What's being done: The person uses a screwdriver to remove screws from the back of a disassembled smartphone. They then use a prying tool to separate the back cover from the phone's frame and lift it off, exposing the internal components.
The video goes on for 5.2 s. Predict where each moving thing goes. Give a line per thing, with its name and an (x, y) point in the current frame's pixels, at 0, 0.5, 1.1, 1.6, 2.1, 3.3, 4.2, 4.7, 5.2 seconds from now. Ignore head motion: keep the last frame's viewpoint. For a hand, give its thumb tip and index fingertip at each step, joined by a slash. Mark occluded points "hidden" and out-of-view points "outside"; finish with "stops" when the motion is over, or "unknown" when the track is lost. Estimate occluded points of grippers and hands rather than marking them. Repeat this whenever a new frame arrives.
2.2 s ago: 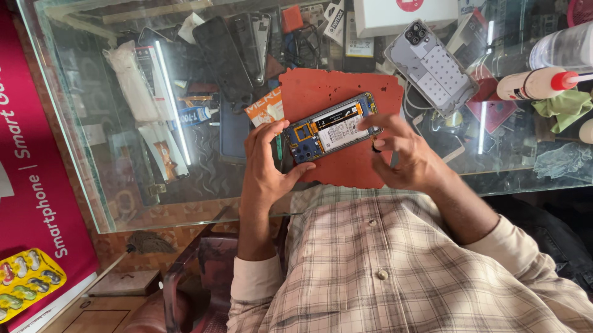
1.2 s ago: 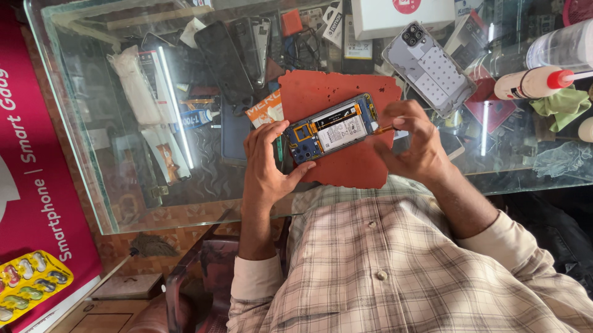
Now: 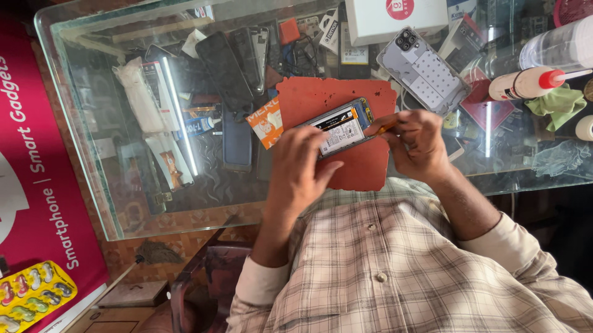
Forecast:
orange precision screwdriver: (386, 128) (415, 115) (473, 93) (445, 103) (402, 129) (380, 143) (389, 138) (391, 130) (387, 131)
left hand: (341, 162)/(323, 134) (364, 139)/(362, 134) (374, 126)/(368, 116) (380, 91)/(387, 76) (350, 159)/(327, 128) (344, 155)/(326, 129) (345, 157)/(323, 129) (344, 157)/(322, 129) (349, 155)/(327, 131)
right hand: (386, 132)/(402, 113) (406, 126)/(440, 99) (455, 106)/(511, 74) (432, 114)/(481, 85) (393, 136)/(426, 123) (380, 147)/(385, 144) (387, 138)/(398, 133) (379, 137)/(401, 126) (386, 134)/(404, 119)

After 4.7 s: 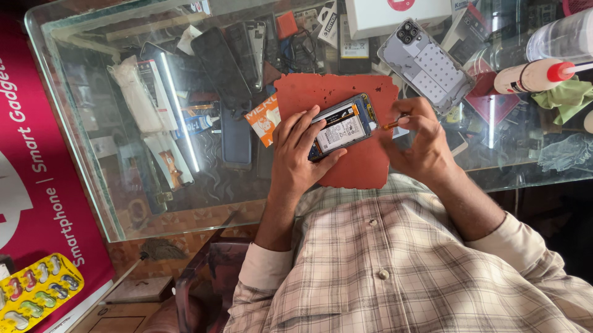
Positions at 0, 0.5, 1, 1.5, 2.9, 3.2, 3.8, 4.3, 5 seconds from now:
orange precision screwdriver: (392, 124) (388, 124) (414, 108) (383, 115) (374, 115) (373, 114) (376, 115) (370, 121) (408, 99)
left hand: (345, 152)/(322, 124) (349, 150)/(327, 125) (379, 138)/(373, 128) (362, 148)/(332, 118) (361, 150)/(313, 111) (362, 149)/(313, 111) (361, 149)/(313, 111) (362, 149)/(315, 110) (367, 127)/(359, 121)
right hand: (380, 131)/(402, 119) (387, 128)/(405, 112) (401, 120)/(438, 96) (376, 121)/(400, 103) (365, 125)/(375, 114) (367, 124)/(377, 112) (371, 123)/(380, 109) (374, 127)/(383, 116) (397, 109)/(428, 86)

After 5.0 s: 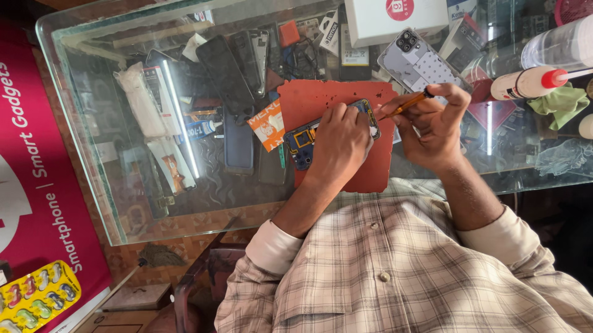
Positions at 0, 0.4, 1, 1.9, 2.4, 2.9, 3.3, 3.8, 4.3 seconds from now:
orange precision screwdriver: (408, 104) (420, 98) (378, 128) (393, 112) (388, 116) (386, 114) (393, 109) (441, 94) (461, 91)
lavender phone back cover: (423, 69) (423, 69) (423, 69) (403, 57) stops
left hand: (368, 131)/(360, 125) (361, 119)/(357, 118) (377, 64)/(371, 54) (350, 73)/(356, 63) (379, 147)/(367, 119) (376, 144)/(366, 120) (377, 135)/(367, 121) (372, 120)/(368, 115) (383, 67)/(381, 62)
right hand: (397, 113)/(427, 91) (405, 110)/(441, 86) (376, 129)/(386, 125) (380, 120)/(399, 101) (383, 122)/(402, 106) (379, 119)/(396, 102) (388, 118)/(413, 92) (427, 105)/(470, 78) (444, 103)/(496, 72)

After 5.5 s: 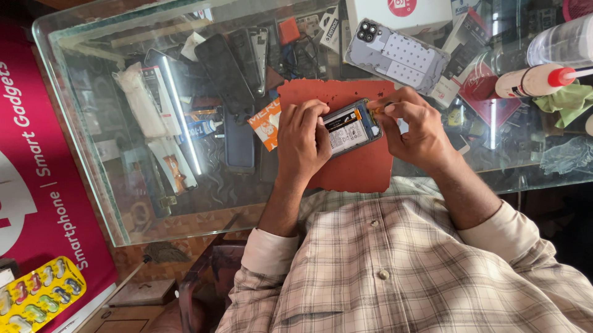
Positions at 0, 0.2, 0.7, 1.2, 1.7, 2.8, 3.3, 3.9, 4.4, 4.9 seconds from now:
orange precision screwdriver: (379, 109) (375, 110) (385, 107) (384, 104) (389, 104) (382, 109) (382, 108) (376, 107) (378, 107) (405, 94)
opened blue smartphone with exposed battery: (337, 132) (335, 134) (336, 132) (336, 133) (337, 132) (335, 132) (332, 134) (331, 136) (330, 142) (330, 142)
left hand: (317, 120)/(324, 110) (316, 121)/(324, 111) (315, 121)/(324, 112) (316, 122)/(324, 112) (315, 123)/(325, 112) (315, 126)/(325, 111) (314, 128)/(323, 112) (314, 128)/(321, 113) (303, 119)/(313, 108) (362, 119)/(359, 111)
right hand: (378, 115)/(388, 104) (375, 119)/(389, 106) (378, 111)/(398, 95) (376, 109)/(401, 88) (380, 110)/(406, 90) (372, 115)/(392, 98) (378, 111)/(392, 102) (371, 111)/(387, 92) (376, 116)/(389, 96) (395, 103)/(425, 81)

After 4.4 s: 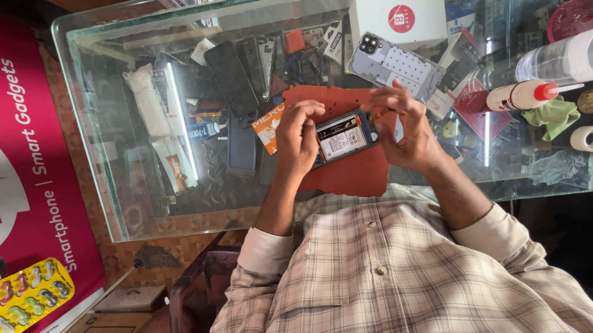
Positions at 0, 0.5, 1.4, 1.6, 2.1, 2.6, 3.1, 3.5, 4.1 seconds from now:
orange precision screwdriver: (382, 112) (408, 102) (461, 96) (463, 97) (465, 96) (388, 101) (365, 118) (367, 111) (373, 102)
left hand: (309, 121)/(320, 111) (365, 124)/(363, 117) (371, 124)/(362, 111) (375, 109)/(369, 101) (378, 73)/(384, 62) (337, 126)/(340, 116) (335, 130)/(342, 118) (311, 126)/(328, 115) (278, 111)/(287, 110)
right hand: (379, 121)/(393, 101) (398, 110)/(428, 89) (439, 107)/(493, 80) (442, 107)/(497, 79) (445, 105)/(499, 78) (380, 113)/(410, 92) (362, 119)/(378, 108) (362, 117)/(375, 100) (371, 110)/(384, 91)

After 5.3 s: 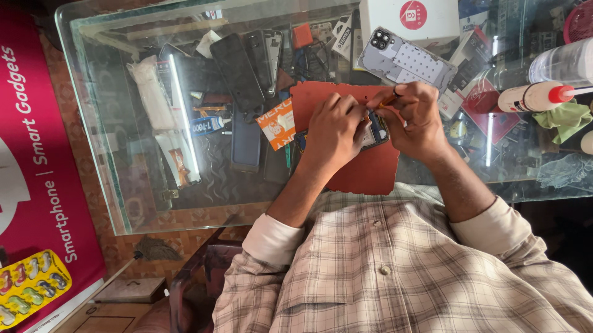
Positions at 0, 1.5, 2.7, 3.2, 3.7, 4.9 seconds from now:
orange precision screwdriver: (386, 101) (434, 104) (379, 102) (381, 102) (384, 95) (362, 167)
left hand: (367, 122)/(363, 113) (373, 83)/(379, 75) (345, 126)/(355, 109) (345, 126)/(355, 109) (345, 126)/(354, 109) (370, 109)/(371, 107)
right hand: (382, 108)/(401, 90) (423, 113)/(468, 92) (378, 107)/(390, 90) (379, 102)/(385, 85) (375, 101)/(389, 80) (418, 122)/(425, 108)

